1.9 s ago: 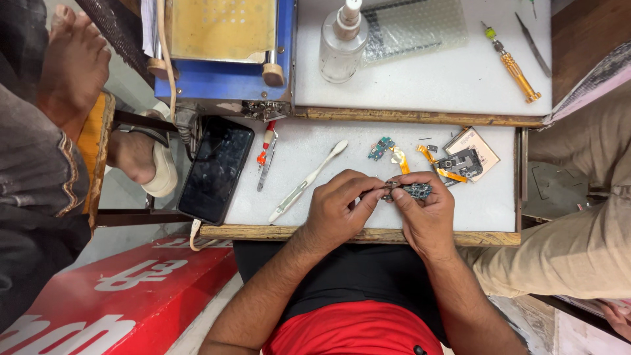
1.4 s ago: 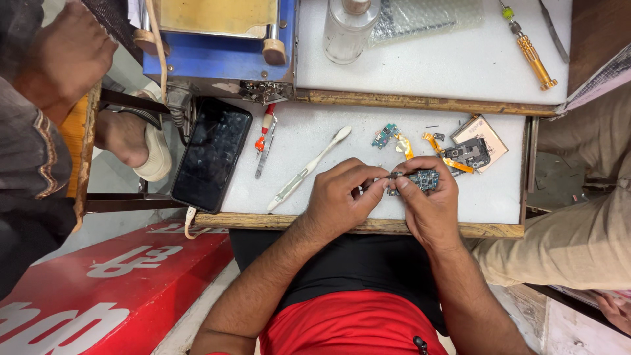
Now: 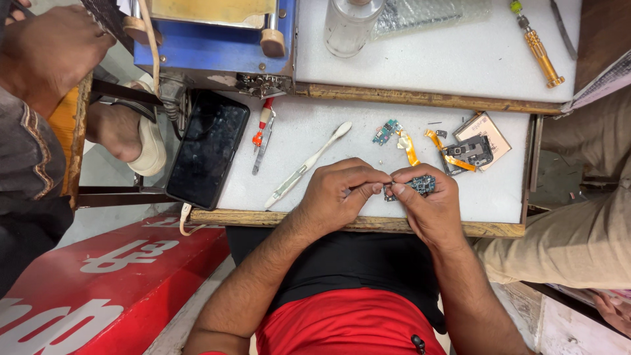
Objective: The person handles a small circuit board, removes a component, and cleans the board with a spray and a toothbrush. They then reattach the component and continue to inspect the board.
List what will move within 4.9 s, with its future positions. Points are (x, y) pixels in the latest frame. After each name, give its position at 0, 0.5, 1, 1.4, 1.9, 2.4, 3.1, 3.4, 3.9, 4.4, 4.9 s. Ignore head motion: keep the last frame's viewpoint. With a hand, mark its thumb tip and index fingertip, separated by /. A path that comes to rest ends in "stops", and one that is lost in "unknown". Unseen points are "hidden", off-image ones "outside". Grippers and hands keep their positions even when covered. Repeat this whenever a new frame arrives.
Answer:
small dark circuit board: (414, 186) (416, 188) (415, 184) (414, 180) (408, 175) (405, 170) (406, 166) (407, 165) (400, 175) (425, 160) (399, 171)
thin metal hand tool: (355, 189) (354, 193) (354, 192) (365, 183) (380, 170) (377, 172) (373, 174) (374, 168) (370, 173) (351, 169) (337, 161)
left hand: (381, 186)/(387, 178) (382, 189)/(390, 182) (385, 187)/(390, 179) (373, 185)/(389, 177) (374, 177)/(382, 160) (383, 164)/(389, 147) (393, 154)/(391, 144) (393, 154)/(391, 148) (391, 163)/(389, 157) (370, 159)/(372, 151) (355, 151)/(356, 137)
right hand: (398, 188)/(399, 179) (400, 192)/(403, 183) (402, 186)/(401, 176) (399, 180)/(399, 172) (408, 171)/(399, 160) (408, 171)/(401, 143) (412, 173)/(406, 140) (410, 174)/(409, 140) (397, 183)/(403, 150) (440, 170)/(446, 139) (410, 170)/(415, 158)

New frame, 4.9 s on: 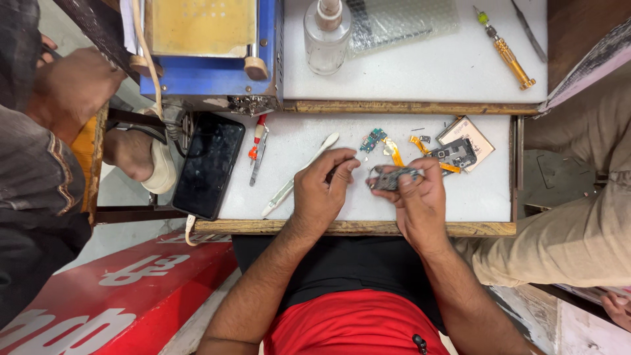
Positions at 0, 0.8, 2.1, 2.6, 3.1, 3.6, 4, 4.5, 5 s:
thin metal hand tool: (333, 172) (351, 174) (352, 197) (354, 200) (356, 202) (357, 201) (356, 199) stops
left hand: (350, 161)/(350, 148) (362, 173)/(364, 162) (376, 182)/(380, 172) (377, 185)/(382, 175) (378, 187)/(381, 179) (379, 184)/(381, 178) (381, 185)/(381, 177) (377, 191)/(380, 183) (378, 190)/(381, 190)
right hand: (405, 177)/(409, 165) (415, 178)/(400, 147) (402, 181)/(404, 165) (399, 183)/(400, 171) (397, 184)/(396, 175) (403, 180)/(399, 168) (398, 181)/(402, 163) (394, 186)/(395, 172) (395, 189)/(394, 176)

